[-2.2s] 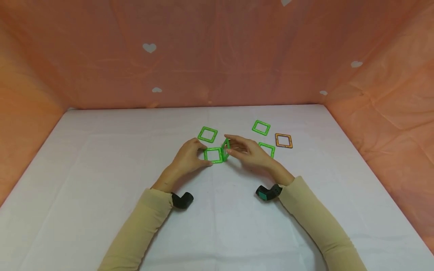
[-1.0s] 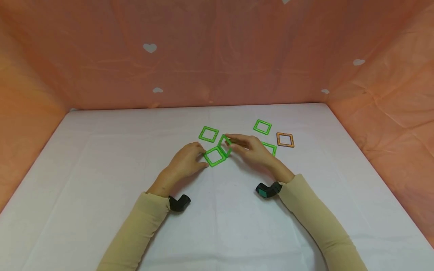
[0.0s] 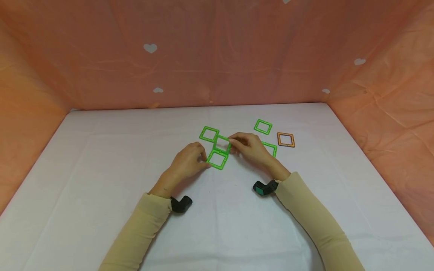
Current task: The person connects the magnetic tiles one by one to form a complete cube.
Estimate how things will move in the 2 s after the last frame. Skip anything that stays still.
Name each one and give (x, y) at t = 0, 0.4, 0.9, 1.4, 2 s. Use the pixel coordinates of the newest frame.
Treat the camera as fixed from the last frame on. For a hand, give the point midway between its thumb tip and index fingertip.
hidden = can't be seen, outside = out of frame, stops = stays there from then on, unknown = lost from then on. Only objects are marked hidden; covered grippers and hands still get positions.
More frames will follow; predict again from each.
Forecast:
left hand: (205, 165) (206, 166) (207, 159) (209, 149) (209, 150)
right hand: (225, 142) (224, 140) (221, 139) (218, 138) (219, 129)

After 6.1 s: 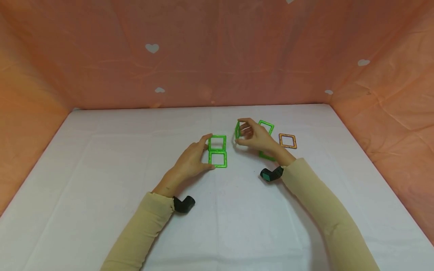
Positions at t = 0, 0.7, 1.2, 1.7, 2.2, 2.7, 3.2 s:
green square magnetic tile: (237, 131) (236, 138) (235, 142) (234, 148) (233, 151) (231, 154) (230, 154)
right hand: (234, 131) (234, 137) (232, 142) (232, 148) (230, 151) (228, 154) (226, 153)

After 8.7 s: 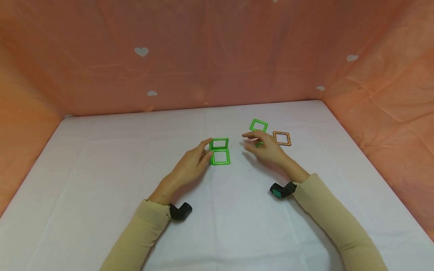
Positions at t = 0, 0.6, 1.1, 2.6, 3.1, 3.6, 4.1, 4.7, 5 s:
green square magnetic tile: (262, 148) (262, 148) (264, 149) (249, 147) (243, 148) (238, 149) (234, 150) stops
right hand: (242, 142) (252, 145) (255, 148) (244, 143) (240, 145) (235, 146) (232, 147) (229, 149) (228, 148)

